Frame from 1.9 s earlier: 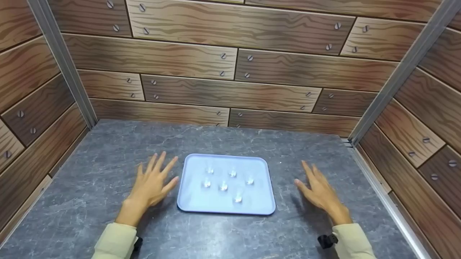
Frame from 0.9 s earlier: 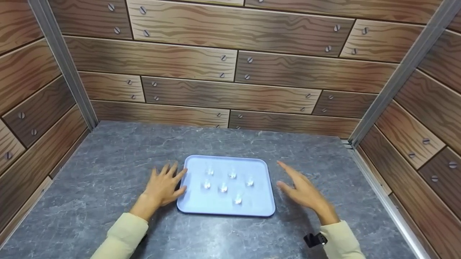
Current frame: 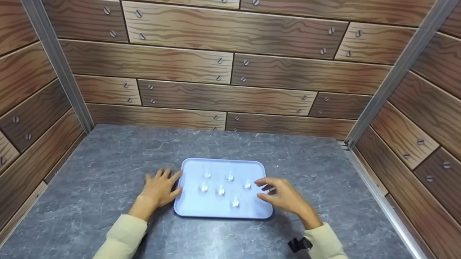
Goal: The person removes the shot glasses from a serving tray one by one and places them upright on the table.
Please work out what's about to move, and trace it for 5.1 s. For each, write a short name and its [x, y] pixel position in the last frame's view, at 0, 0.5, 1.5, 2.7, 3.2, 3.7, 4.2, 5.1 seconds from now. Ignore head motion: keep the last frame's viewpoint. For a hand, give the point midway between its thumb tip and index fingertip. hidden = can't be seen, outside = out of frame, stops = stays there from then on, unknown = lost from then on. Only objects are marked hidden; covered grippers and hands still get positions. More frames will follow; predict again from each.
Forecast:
clear shot glass: [236, 201] [236, 201] [237, 197] [275, 181] [305, 174] [319, 174] [326, 176] [327, 177]
right hand: [261, 191] [251, 193] [241, 199] [278, 181] [306, 174] [321, 173] [328, 174] [329, 174]

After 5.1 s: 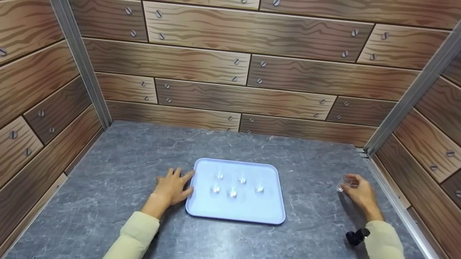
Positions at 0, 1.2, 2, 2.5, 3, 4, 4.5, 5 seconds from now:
clear shot glass: [260, 187] [260, 187] [260, 187] [261, 184] [268, 184] [293, 184] [304, 185] [315, 183]
right hand: [346, 182] [290, 174] [269, 180] [266, 184] [273, 185] [297, 183] [308, 183] [318, 181]

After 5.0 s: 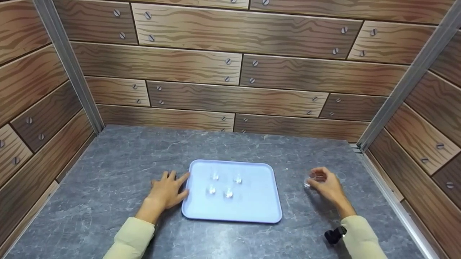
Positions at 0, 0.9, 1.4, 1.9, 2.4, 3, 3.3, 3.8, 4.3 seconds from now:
right hand: [314, 178] [316, 174] [316, 170] [304, 164] [274, 169] [257, 172] [251, 173] [246, 174] [245, 178]

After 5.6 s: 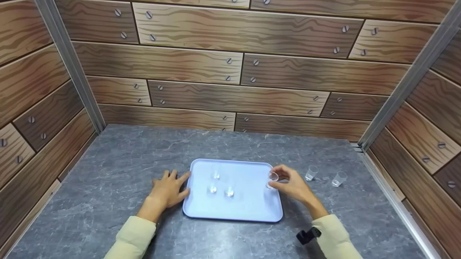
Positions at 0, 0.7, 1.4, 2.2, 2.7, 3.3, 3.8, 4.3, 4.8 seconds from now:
clear shot glass: [272, 180] [300, 185] [327, 187] [354, 194] [363, 198] stops
right hand: [275, 180] [302, 184] [329, 186] [354, 193] [364, 196] [364, 196] [364, 195] [375, 183] [354, 175]

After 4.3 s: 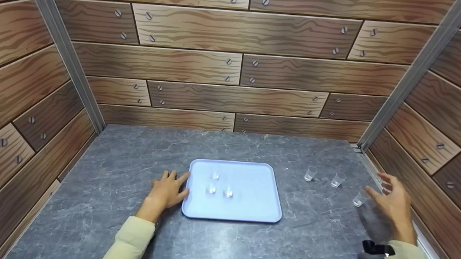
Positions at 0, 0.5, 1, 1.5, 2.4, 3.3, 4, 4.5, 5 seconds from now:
clear shot glass: [228, 191] [228, 191] [228, 191] [228, 191] [228, 191] [230, 188] [242, 187] [267, 184] [294, 185]
right hand: [374, 183] [353, 175] [308, 180] [273, 179] [242, 183] [234, 188] [246, 188] [270, 184] [296, 185]

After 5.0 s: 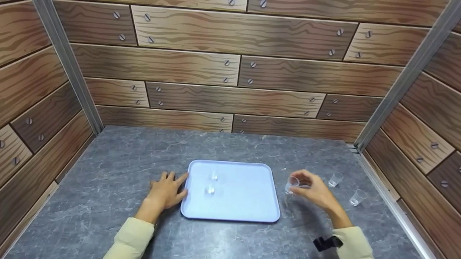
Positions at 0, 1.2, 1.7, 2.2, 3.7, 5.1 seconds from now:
clear shot glass: [292, 185] [325, 190] [331, 192] stops
right hand: [294, 184] [328, 189] [333, 190] [336, 188] [280, 186] [225, 185]

